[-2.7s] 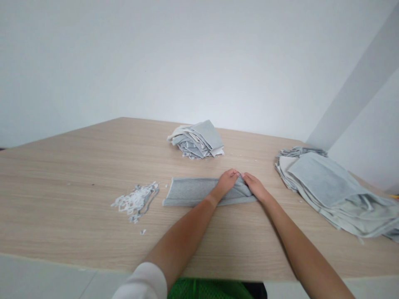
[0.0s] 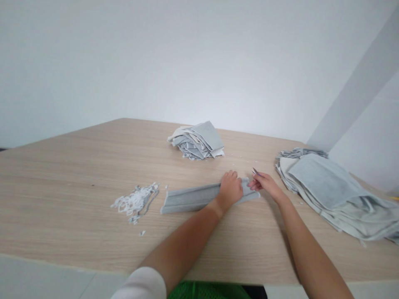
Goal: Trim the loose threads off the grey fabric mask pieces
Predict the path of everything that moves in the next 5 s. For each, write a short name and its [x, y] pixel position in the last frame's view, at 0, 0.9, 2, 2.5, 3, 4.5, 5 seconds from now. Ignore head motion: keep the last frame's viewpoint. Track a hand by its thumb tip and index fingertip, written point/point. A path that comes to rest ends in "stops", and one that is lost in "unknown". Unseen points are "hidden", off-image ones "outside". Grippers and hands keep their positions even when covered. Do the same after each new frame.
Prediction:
grey fabric mask piece: [208, 196] [207, 196] [211, 209] [210, 202] [205, 208] [227, 216] [225, 215]
small thread snips: [256, 172] [249, 176] [240, 178] [240, 175] [234, 180] stops
left hand: [241, 186]/[242, 186] [238, 186]/[233, 179] [213, 182]/[212, 178] [208, 180]/[208, 180] [205, 185]/[205, 185] [217, 183]/[213, 182] [208, 176]/[205, 172]
right hand: [251, 173]/[253, 180] [242, 179]/[245, 184] [236, 179]/[235, 188] [239, 178]/[239, 187] [231, 181]/[230, 189] [232, 182]/[233, 187] [233, 181]/[233, 187]

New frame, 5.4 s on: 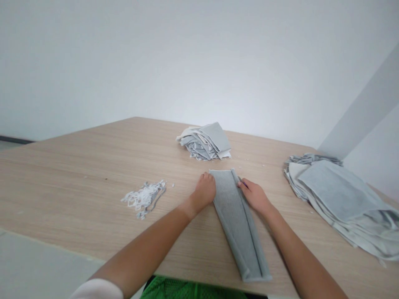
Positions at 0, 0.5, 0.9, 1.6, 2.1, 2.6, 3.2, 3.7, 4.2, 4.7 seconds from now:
grey fabric mask piece: [236, 219] [240, 219] [241, 218] [244, 213] [243, 196] [240, 198] stops
small thread snips: [243, 182] [243, 181] [246, 182] [252, 186] [253, 185] [253, 185] [250, 185] [249, 187] stops
left hand: [214, 185]/[213, 183] [210, 190]/[208, 189] [208, 191]/[208, 192] [206, 190]/[205, 192] [206, 193]/[207, 195] [210, 189]/[214, 187] [208, 186]/[210, 183] [207, 182]/[210, 180] [205, 180]/[209, 177] [205, 180]/[210, 176]
right hand: [240, 183]/[239, 189] [238, 183]/[237, 193] [242, 184]/[242, 193] [247, 191]/[250, 197] [251, 187]/[251, 192] [251, 187]/[252, 193] [248, 188]/[250, 195] [246, 190]/[248, 197] stops

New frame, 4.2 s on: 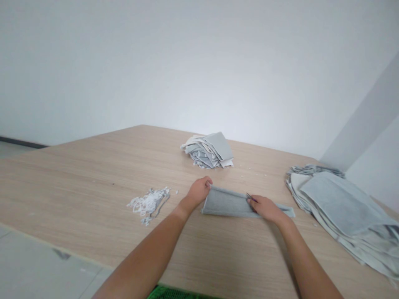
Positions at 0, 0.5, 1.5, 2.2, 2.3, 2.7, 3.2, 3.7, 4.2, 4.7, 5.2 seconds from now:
small thread snips: [251, 197] [251, 197] [250, 193] [222, 186] stops
right hand: [249, 200]/[250, 206] [248, 200]/[250, 207] [248, 195]/[249, 202] [220, 189]/[222, 185] [221, 188]/[222, 186] [221, 189]/[221, 185] [221, 188]/[219, 189] [222, 188]/[221, 186] stops

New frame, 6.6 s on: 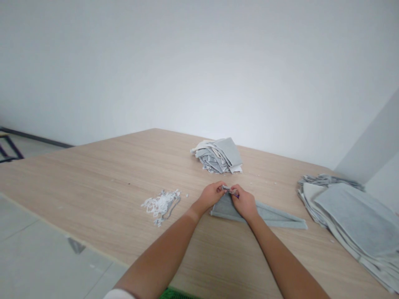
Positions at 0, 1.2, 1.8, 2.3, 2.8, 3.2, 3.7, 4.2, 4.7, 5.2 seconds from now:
grey fabric mask piece: [259, 211] [260, 211] [260, 211] [260, 211] [262, 212] [261, 212] [233, 208] [232, 206] [235, 204] [239, 203]
small thread snips: [233, 193] [235, 192] [236, 191] [239, 190] [241, 189] [240, 190] [237, 193] [240, 193] [245, 193] [257, 192]
left hand: [225, 192]/[227, 191] [229, 189]/[226, 192] [227, 187]/[226, 191] [230, 189]/[229, 192] [229, 187]/[229, 189] [226, 185]/[227, 188] [213, 177]/[213, 177] [225, 191]/[228, 190] [230, 199]/[230, 191] [230, 200]/[229, 191]
right hand: [233, 194]/[231, 192] [233, 192]/[231, 192] [231, 191]/[231, 192] [234, 188]/[233, 191] [234, 189]/[234, 194] [234, 189]/[235, 195] [234, 191]/[234, 194] [239, 194]/[237, 193] [245, 194]/[246, 195] [257, 194]/[258, 192]

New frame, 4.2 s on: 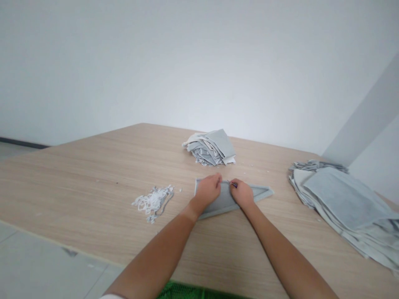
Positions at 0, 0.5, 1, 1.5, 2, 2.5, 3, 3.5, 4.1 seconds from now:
grey fabric mask piece: [226, 197] [229, 195] [233, 194] [232, 203] [223, 200] [222, 202] [226, 201] stops
small thread snips: [234, 184] [239, 184] [250, 182] [251, 191] [260, 191] [265, 189] [273, 188] stops
left hand: [218, 184]/[221, 182] [223, 191]/[223, 183] [224, 191]/[223, 183] [219, 198]/[220, 191] [244, 193]/[244, 193] [260, 190]/[261, 190] [259, 189]/[259, 189] [263, 191]/[265, 187] [265, 188]/[263, 189]
right hand: [232, 185]/[231, 184] [239, 185]/[239, 186] [250, 183]/[251, 182] [251, 193]/[252, 191] [257, 192]/[254, 194] [260, 190]/[263, 197] [272, 193]/[269, 188] [270, 189]/[271, 194] [267, 186]/[272, 194]

